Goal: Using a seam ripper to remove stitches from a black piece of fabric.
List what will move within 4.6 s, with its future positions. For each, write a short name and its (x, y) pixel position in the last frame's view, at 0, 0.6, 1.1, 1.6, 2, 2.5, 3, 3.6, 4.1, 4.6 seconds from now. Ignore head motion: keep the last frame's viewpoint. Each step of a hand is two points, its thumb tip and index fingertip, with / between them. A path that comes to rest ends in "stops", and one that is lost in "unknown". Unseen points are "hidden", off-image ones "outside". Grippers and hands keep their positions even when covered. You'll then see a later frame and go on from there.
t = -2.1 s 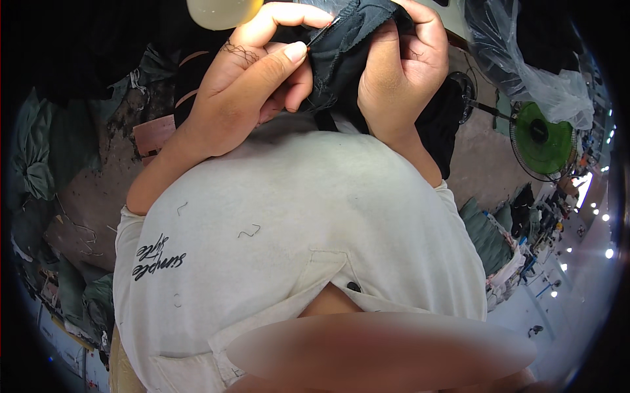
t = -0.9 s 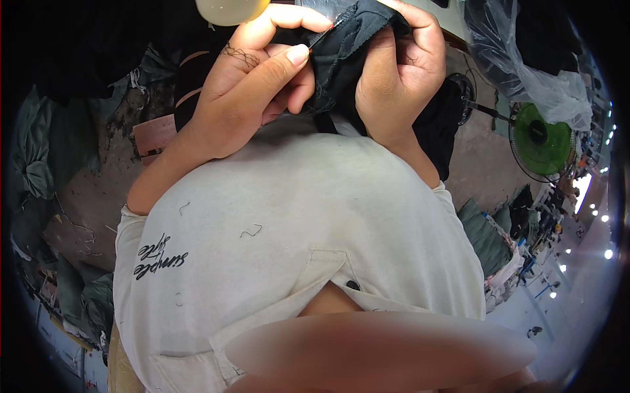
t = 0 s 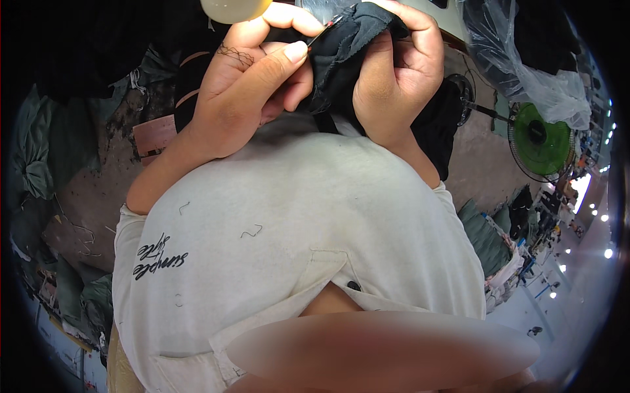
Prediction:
black fabric garment: (339, 55) (333, 59) (325, 75) (345, 68) (346, 69) (351, 72) (355, 71) (362, 73) (352, 70) (356, 70)
orange-handled seam ripper: (308, 45) (307, 44) (297, 54) (310, 63) (310, 59) (314, 65) (320, 63) (325, 64) (314, 53) (316, 66)
left hand: (286, 47)/(314, 27) (290, 44)/(304, 38) (283, 53)/(298, 48) (296, 57)/(339, 21) (290, 54)/(326, 22) (305, 61)/(345, 31) (310, 58)/(344, 31) (315, 60)/(350, 33) (294, 48)/(331, 27) (306, 60)/(344, 31)
right hand: (395, 45)/(404, 25) (345, 34)/(355, 18) (327, 57)/(327, 46) (377, 28)/(368, 14) (366, 31)/(363, 17) (372, 34)/(374, 19) (366, 40)/(371, 24) (382, 61)/(381, 44) (357, 41)/(360, 25) (379, 45)/(378, 21)

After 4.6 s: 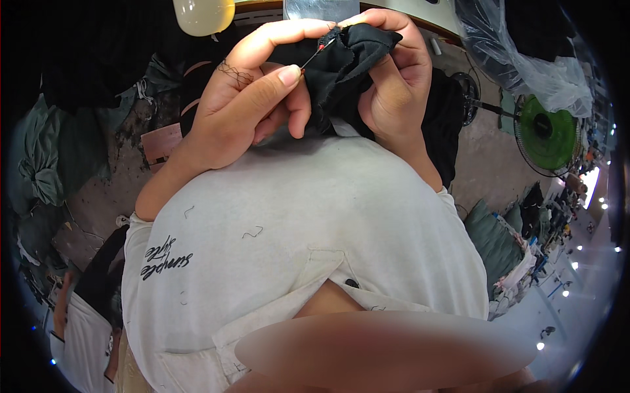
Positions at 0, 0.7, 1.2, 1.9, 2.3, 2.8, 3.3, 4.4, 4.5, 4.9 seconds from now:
black fabric garment: (341, 69) (326, 78) (351, 116) (320, 106) (315, 81) (304, 74) (297, 63) (281, 33) stops
orange-handled seam ripper: (301, 69) (292, 55) (298, 76) (274, 82) (274, 106) (238, 65) (235, 10) hidden hidden hidden
left hand: (290, 63)/(326, 33) (279, 57)/(309, 44) (325, 91)/(324, 79) (307, 96)/(305, 80) (306, 112)/(300, 104) (264, 63)/(263, 62) (287, 8)/outside outside outside outside
right hand: (362, 43)/(359, 20) (337, 52)/(337, 35) (364, 68)/(362, 65) (320, 99)/(332, 68) (308, 99)/(311, 82) (342, 80)/(347, 74) (343, 45)/(351, 40) (337, 29)/(322, 0) (335, 32)/(321, 2) (330, 37)/(328, 1)

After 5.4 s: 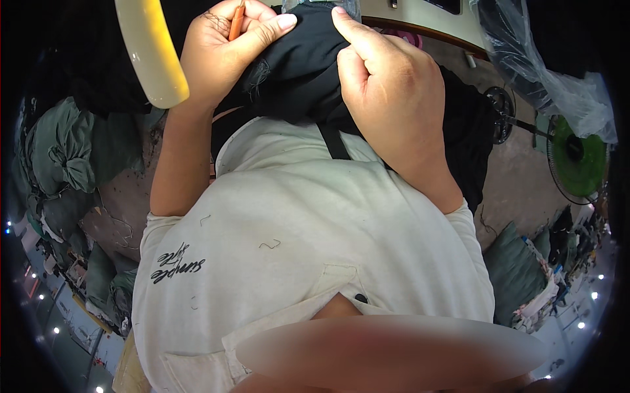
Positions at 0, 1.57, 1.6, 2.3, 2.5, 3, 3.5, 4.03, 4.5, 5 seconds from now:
black fabric garment: (300, 67) (308, 74) (313, 74) (316, 92) (312, 96) (302, 118) (299, 110) (271, 106) (273, 111) (277, 113)
orange-handled seam ripper: (237, 22) (283, 108) (285, 108) (268, 110) (253, 102) (245, 98) (227, 115) (220, 173) (224, 175) (225, 176)
left hand: (282, 22)/(273, 27) (318, 110)/(304, 94) (321, 114)/(306, 96) (297, 107)/(299, 114) (283, 97)/(286, 105) (272, 90)/(276, 99) (244, 105)/(248, 104) (219, 182)/(219, 169) (223, 189)/(220, 176) (223, 190)/(221, 177)
right hand: (349, 51)/(343, 19) (334, 91)/(341, 78) (334, 93)/(340, 82) (309, 142)/(320, 130) (307, 159)/(319, 153) (302, 179)/(307, 171) (269, 184)/(276, 175) (235, 171)/(241, 164) (239, 174)/(245, 167) (241, 175)/(245, 168)

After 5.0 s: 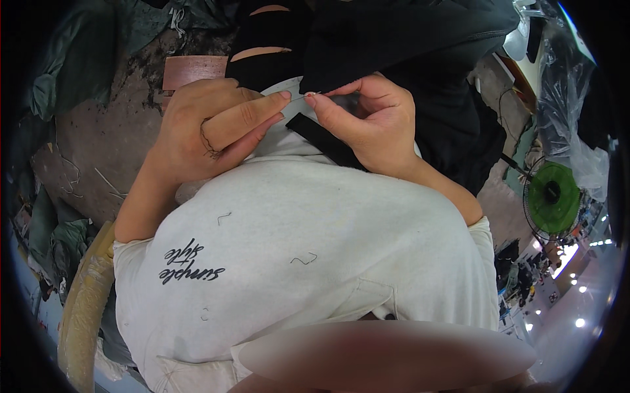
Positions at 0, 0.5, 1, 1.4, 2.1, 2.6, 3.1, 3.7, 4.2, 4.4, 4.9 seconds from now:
black fabric garment: (413, 54) (414, 53) (419, 57) (419, 58) (424, 62) (426, 64) (431, 69) (434, 73) (436, 78) (437, 78) (428, 71)
orange-handled seam ripper: (291, 100) (297, 95) (300, 95) (308, 92) (329, 82) (353, 67) (383, 58) (422, 43) (449, 31) (462, 29) (482, 20)
left hand: (270, 121)/(292, 98) (276, 119)/(299, 93) (294, 110)/(294, 91) (297, 106)/(302, 87) (322, 93)/(325, 80) (340, 77)/(348, 65) (370, 65)/(387, 52) (414, 56)/(419, 46) (438, 35)/(448, 30) (452, 34)/(462, 29) (476, 29)/(477, 25)
right hand: (312, 108)/(318, 100) (310, 107)/(317, 99) (310, 102)/(315, 95) (311, 105)/(316, 96) (311, 106)/(316, 96) (306, 103)/(313, 92) (305, 106)/(308, 92) (301, 110)/(309, 84) (308, 114)/(305, 105) (305, 115)/(306, 110) (304, 122)/(305, 116)

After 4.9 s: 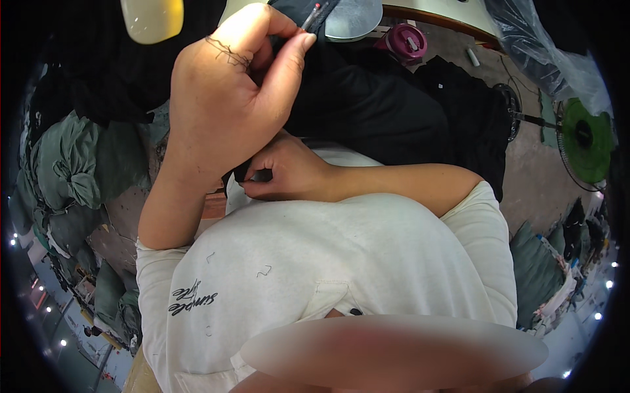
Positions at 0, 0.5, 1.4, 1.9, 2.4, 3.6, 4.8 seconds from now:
black fabric garment: (345, 93) (339, 92) (336, 92) (342, 93) (344, 91) (336, 143) (300, 36)
orange-handled seam ripper: (300, 32) (291, 53) (305, 33) (319, 15) (326, 3) (274, 122) hidden
left hand: (303, 46)/(300, 42) (292, 69)/(284, 67) (310, 48)/(298, 49) (322, 28)/(307, 31) (327, 13)/(316, 17) (307, 128)/(331, 115) outside
right hand: (250, 192)/(251, 186) (250, 187)/(249, 182) (248, 191)/(248, 186) (250, 190)/(250, 183) (252, 189)/(251, 183) (374, 155)/(387, 150) (353, 57)/(345, 9)

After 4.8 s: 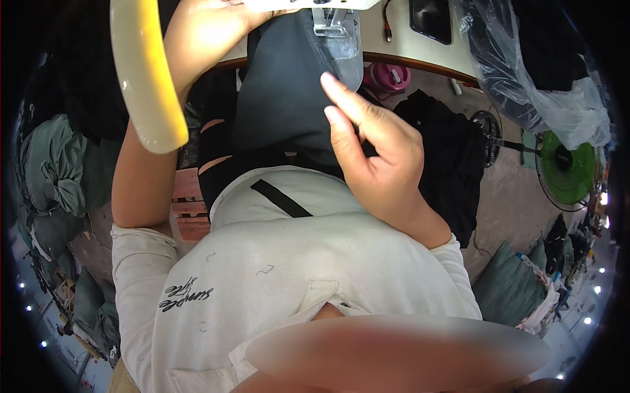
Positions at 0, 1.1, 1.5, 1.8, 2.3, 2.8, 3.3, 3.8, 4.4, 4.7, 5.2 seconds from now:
black fabric garment: (285, 93) (281, 83) (277, 81) (281, 83) (287, 88) (301, 114) (289, 130) (269, 132) (262, 135) stops
orange-handled seam ripper: hidden hidden hidden hidden hidden (208, 103) (245, 186) (216, 196) (217, 205) stops
left hand: (264, 2)/outside (230, 22)/(226, 17) (155, 30)/(157, 26) (244, 16)/(243, 13) (255, 8)/(239, 26) (251, 102)/(254, 103) (242, 192)/(252, 177) (210, 204)/(227, 179) (211, 212)/(226, 185) stops
right hand: (332, 118)/(328, 75) (308, 119)/(317, 63) (310, 128)/(319, 69) (310, 125)/(323, 67) (312, 147)/(327, 141) (313, 182)/(326, 177) (264, 204)/(272, 193) (234, 190)/(238, 180) (236, 195)/(237, 183) stops

